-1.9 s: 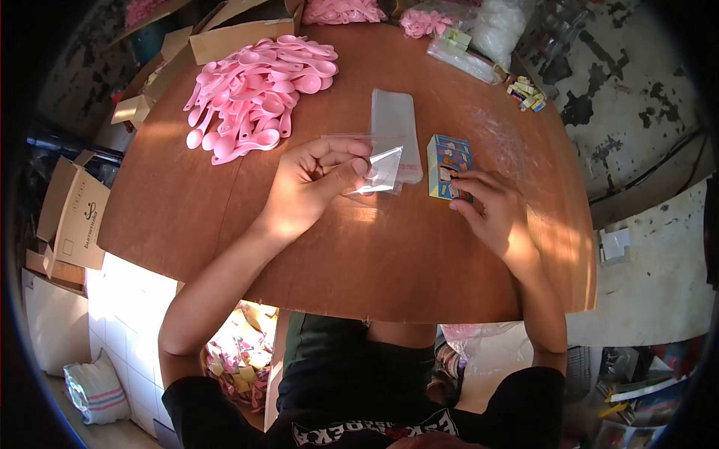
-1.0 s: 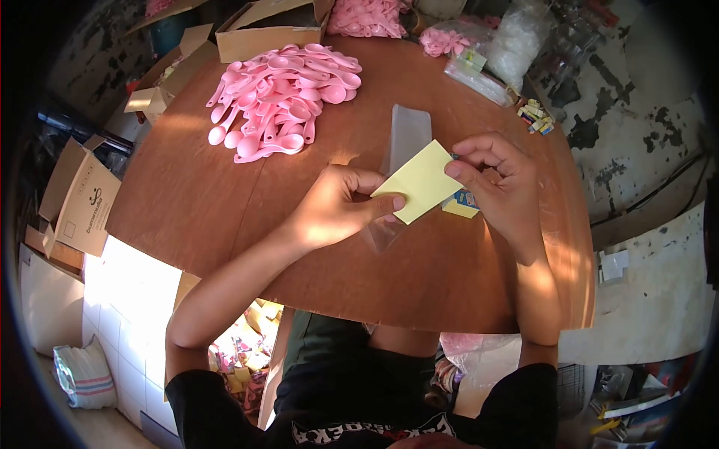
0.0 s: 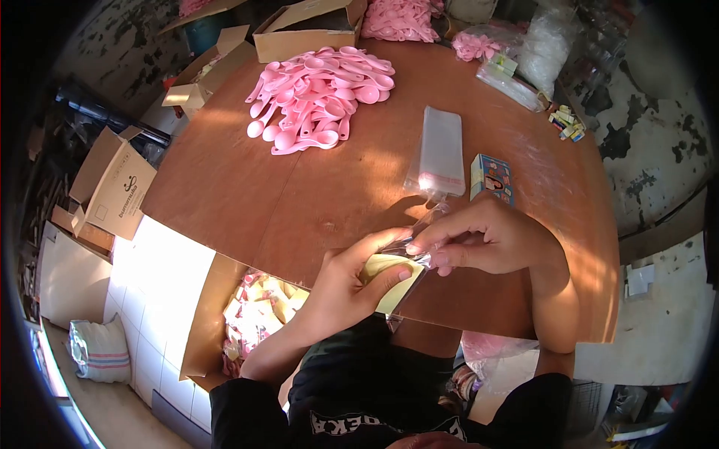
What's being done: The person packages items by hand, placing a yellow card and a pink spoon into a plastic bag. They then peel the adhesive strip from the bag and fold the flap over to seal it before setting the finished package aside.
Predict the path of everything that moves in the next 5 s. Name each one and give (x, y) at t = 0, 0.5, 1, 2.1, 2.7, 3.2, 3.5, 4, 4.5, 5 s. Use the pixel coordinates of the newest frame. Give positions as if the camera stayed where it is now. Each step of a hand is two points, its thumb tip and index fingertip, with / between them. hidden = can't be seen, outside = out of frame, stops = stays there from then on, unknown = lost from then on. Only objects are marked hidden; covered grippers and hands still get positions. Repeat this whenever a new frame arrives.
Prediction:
clear plastic bag: (404, 258) (373, 243) (372, 238) (414, 240) (444, 242) (440, 269) (449, 279) (416, 245) (446, 253) (455, 221)
yellow card with blue printed front: (391, 282) (368, 273) (363, 273) (405, 263) (431, 280) (421, 279) (415, 278) (404, 276) (425, 281) (460, 245)
pink plastic spoon: hidden hidden (397, 89) (419, 222) (408, 225) (393, 232) (384, 237) (369, 244) (394, 252) (443, 220)
left hand: (407, 277)/(402, 229) (378, 254)/(370, 223) (373, 256)/(367, 225) (419, 264)/(401, 210) (428, 227)/(428, 193) (426, 261)/(432, 247) (425, 284)/(444, 264) (389, 235)/(384, 209) (422, 241)/(419, 228) (439, 233)/(424, 182)
right hand: (437, 257)/(419, 250) (376, 75)/(374, 65) (400, 96)/(394, 66) (434, 196)/(425, 189) (473, 213)/(467, 203) (468, 245)/(468, 241) (489, 260)/(490, 256) (561, 169)/(563, 160) (551, 157)/(556, 148) (476, 213)/(477, 201)

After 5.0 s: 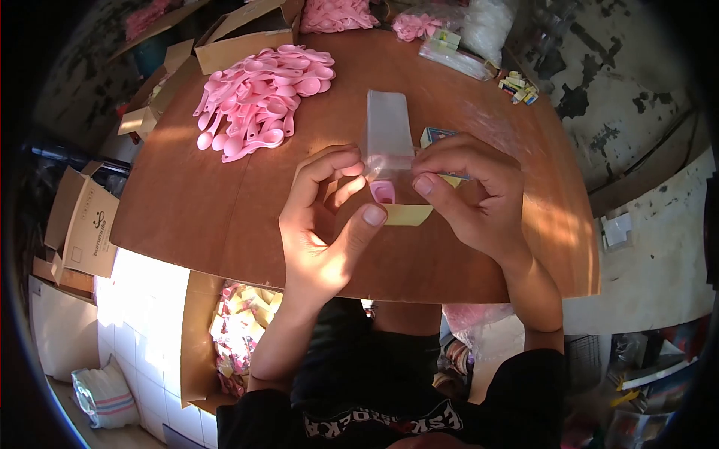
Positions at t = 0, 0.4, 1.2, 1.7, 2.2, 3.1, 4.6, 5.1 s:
clear plastic bag: (395, 191) (396, 222) (392, 232) (389, 237) (389, 241) hidden hidden hidden
yellow card with blue printed front: (404, 214) (394, 242) (390, 249) (388, 250) (389, 255) hidden hidden hidden
pink plastic spoon: (383, 192) (374, 208) (373, 214) (371, 221) (369, 224) hidden hidden hidden
clear plastic bag: hidden hidden hidden hidden hidden (389, 131) (362, 155) (368, 169)
yellow card with blue printed front: (440, 136) (440, 136) (440, 136) (440, 136) (440, 136) (440, 136) (432, 145) (373, 109)
left hand: (379, 205)/(357, 157) (389, 213)/(393, 193) (367, 206)/(378, 194) (358, 212)/(372, 207) (375, 236)/(374, 213) (344, 369)/(351, 344) (346, 147)/(356, 133) (355, 163)/(361, 141)
right hand: (416, 180)/(416, 168) (413, 193)/(408, 185) (422, 205)/(413, 199) (421, 214)/(410, 212) (410, 227)/(406, 217) (392, 168)/(390, 163) (458, 181)/(457, 166) (437, 106)/(438, 95)

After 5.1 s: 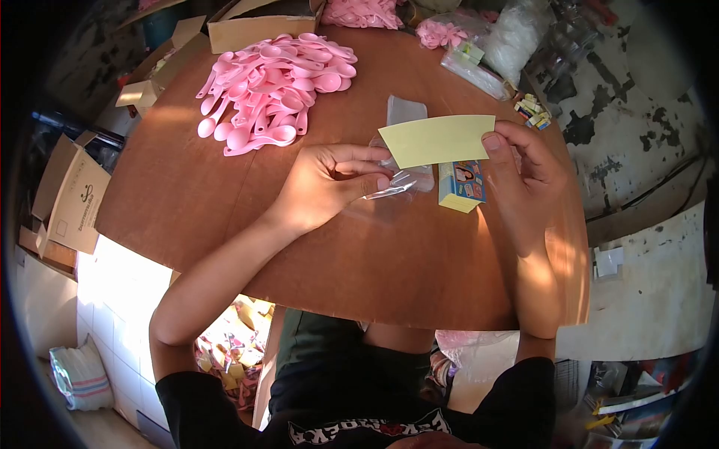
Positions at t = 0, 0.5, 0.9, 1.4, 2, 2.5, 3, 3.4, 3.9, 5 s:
clear plastic bag: (388, 185) (390, 198) (380, 214) (381, 210) (403, 226) (407, 221) (371, 273) (359, 267) (354, 267) (402, 270)
yellow card with blue printed front: (438, 139) (439, 144) (420, 164) (373, 219) (394, 245) (405, 250) (363, 316) (354, 306) (352, 303) (404, 313)
pink plastic spoon: hidden hidden hidden hidden hidden hidden hidden hidden (348, 96) (423, 251)
left hand: (381, 182)/(390, 158) (385, 190)/(393, 166) (387, 192)/(399, 162) (393, 189)/(405, 164) (438, 192)/(451, 170) (428, 210)/(426, 184) (387, 300)/(384, 237) (373, 286)/(362, 229) (365, 283)/(348, 227) (423, 291)/(410, 230)
right hand: (487, 139)/(488, 126) (489, 138)/(489, 127) (460, 148)/(459, 140) (404, 206)/(395, 187) (440, 219)/(432, 202) (434, 224)/(425, 212) (400, 282)/(380, 273) (329, 75)/(323, 61) (365, 94)/(361, 88) (438, 227)/(435, 205)

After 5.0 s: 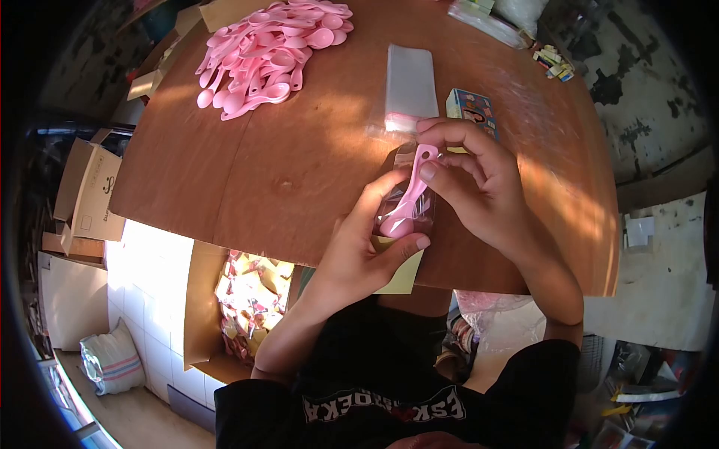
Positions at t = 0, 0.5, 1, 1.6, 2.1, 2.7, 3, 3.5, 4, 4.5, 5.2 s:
clear plastic bag: (402, 219) (432, 116) (403, 227) (446, 249) (430, 200) (436, 162) (430, 175) (416, 180) (417, 201) (410, 207) hidden
yellow card with blue printed front: (398, 266) (412, 127) (390, 275) (430, 282) (415, 234) (440, 198) (433, 199) (412, 211) (414, 222) (408, 225) hidden
pink plastic spoon: (411, 191) (418, 113) (396, 221) hidden hidden (422, 166) (405, 170) (400, 170) (400, 174) (394, 182) hidden
left hand: (422, 241)/(404, 172) (396, 211)/(345, 137) (394, 187)/(403, 164) (421, 235)/(456, 191) (385, 187)/(401, 138) (410, 169)/(389, 96) (427, 186)/(425, 128) (399, 163)/(406, 141) (386, 164)/(401, 154) (376, 170)/(391, 166) (266, 306)/(262, 283)
right hand: (426, 162)/(423, 138) (470, 106)/(463, 83) (428, 174)/(413, 150) (491, 183)/(485, 174) (546, 110)/(545, 103) (453, 151)/(455, 128) (443, 159)/(436, 145) (448, 168)/(437, 153) (454, 171)/(446, 163) (455, 187)/(440, 183) (426, 143)/(423, 126)

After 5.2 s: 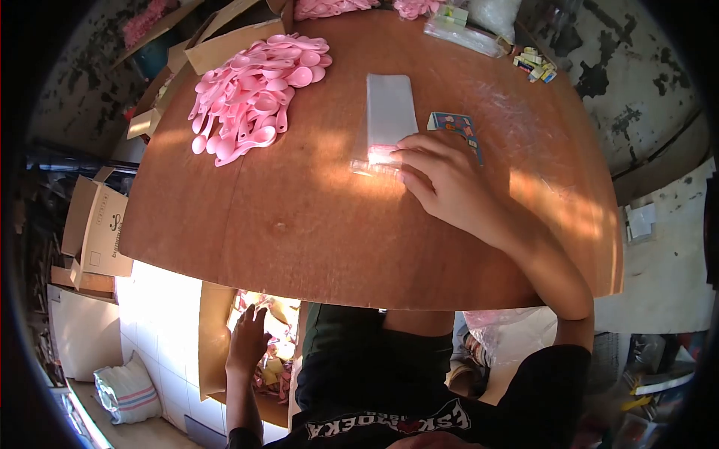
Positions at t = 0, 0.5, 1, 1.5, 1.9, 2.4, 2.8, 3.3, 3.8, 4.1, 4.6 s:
clear plastic bag: (390, 118) (390, 118) (394, 117) (384, 117) (383, 118) (385, 150) (366, 168) (366, 203) (363, 213) (371, 222) (392, 209)
yellow card with blue printed front: (456, 128) (456, 128) (456, 128) (456, 128) (456, 128) (456, 128) (456, 143) (441, 133) (428, 166) (407, 181) (398, 206)
left hand: (274, 337)/(269, 315) (345, 384)/(368, 363) (372, 157)/(362, 121) (370, 156)/(359, 123) (380, 171)/(375, 131) (371, 153)/(372, 142) (353, 135)/(365, 122) (380, 180)/(389, 174) (389, 187)/(390, 186) (397, 199)/(401, 200) (410, 192)/(418, 163)
right hand: (405, 174)/(400, 159) (398, 160)/(394, 153) (397, 159)/(394, 149) (398, 146)/(398, 147) (415, 120)/(413, 115) (449, 157)/(445, 136) (470, 179)/(468, 164) (481, 121)/(482, 108) (449, 136)/(449, 125) (418, 148)/(419, 138) (419, 194)/(407, 185)

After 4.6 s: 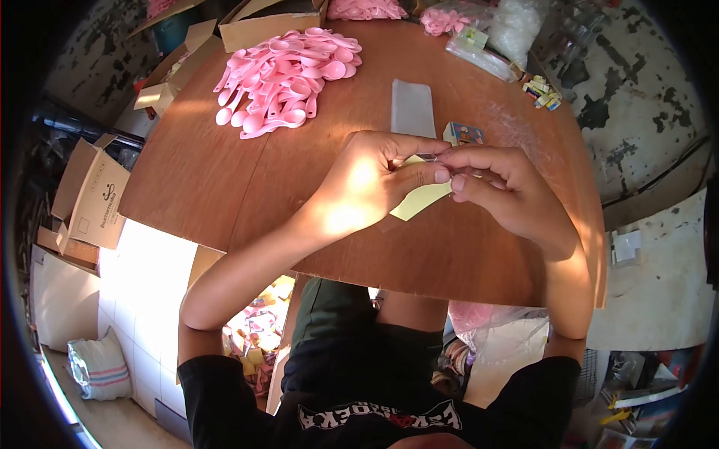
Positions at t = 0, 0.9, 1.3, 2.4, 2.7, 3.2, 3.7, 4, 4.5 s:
clear plastic bag: (427, 187) (419, 200) (419, 193) (414, 196) (353, 215) (343, 206) (343, 208) (376, 219) (408, 229)
yellow card with blue printed front: (420, 194) (411, 210) (407, 211) (398, 219) (346, 261) (345, 256) (344, 257) (363, 263) (387, 271)
pink plastic spoon: hidden hidden hidden hidden hidden hidden (413, 89) (410, 143) (424, 184)
left hand: (444, 175)/(450, 155) (441, 175)/(448, 149) (443, 162)/(447, 141) (422, 222)/(424, 144) (362, 238)/(349, 195) (349, 232)/(335, 194) (352, 232)/(339, 193) (381, 246)/(368, 199) (406, 233)/(402, 198)
right hand: (452, 177)/(440, 170) (443, 192)/(438, 184) (442, 176)/(436, 166) (426, 218)/(411, 208) (387, 107)/(381, 105) (347, 45)/(341, 38) (442, 53)/(430, 47) (444, 104)/(428, 97) (441, 151)/(430, 135)

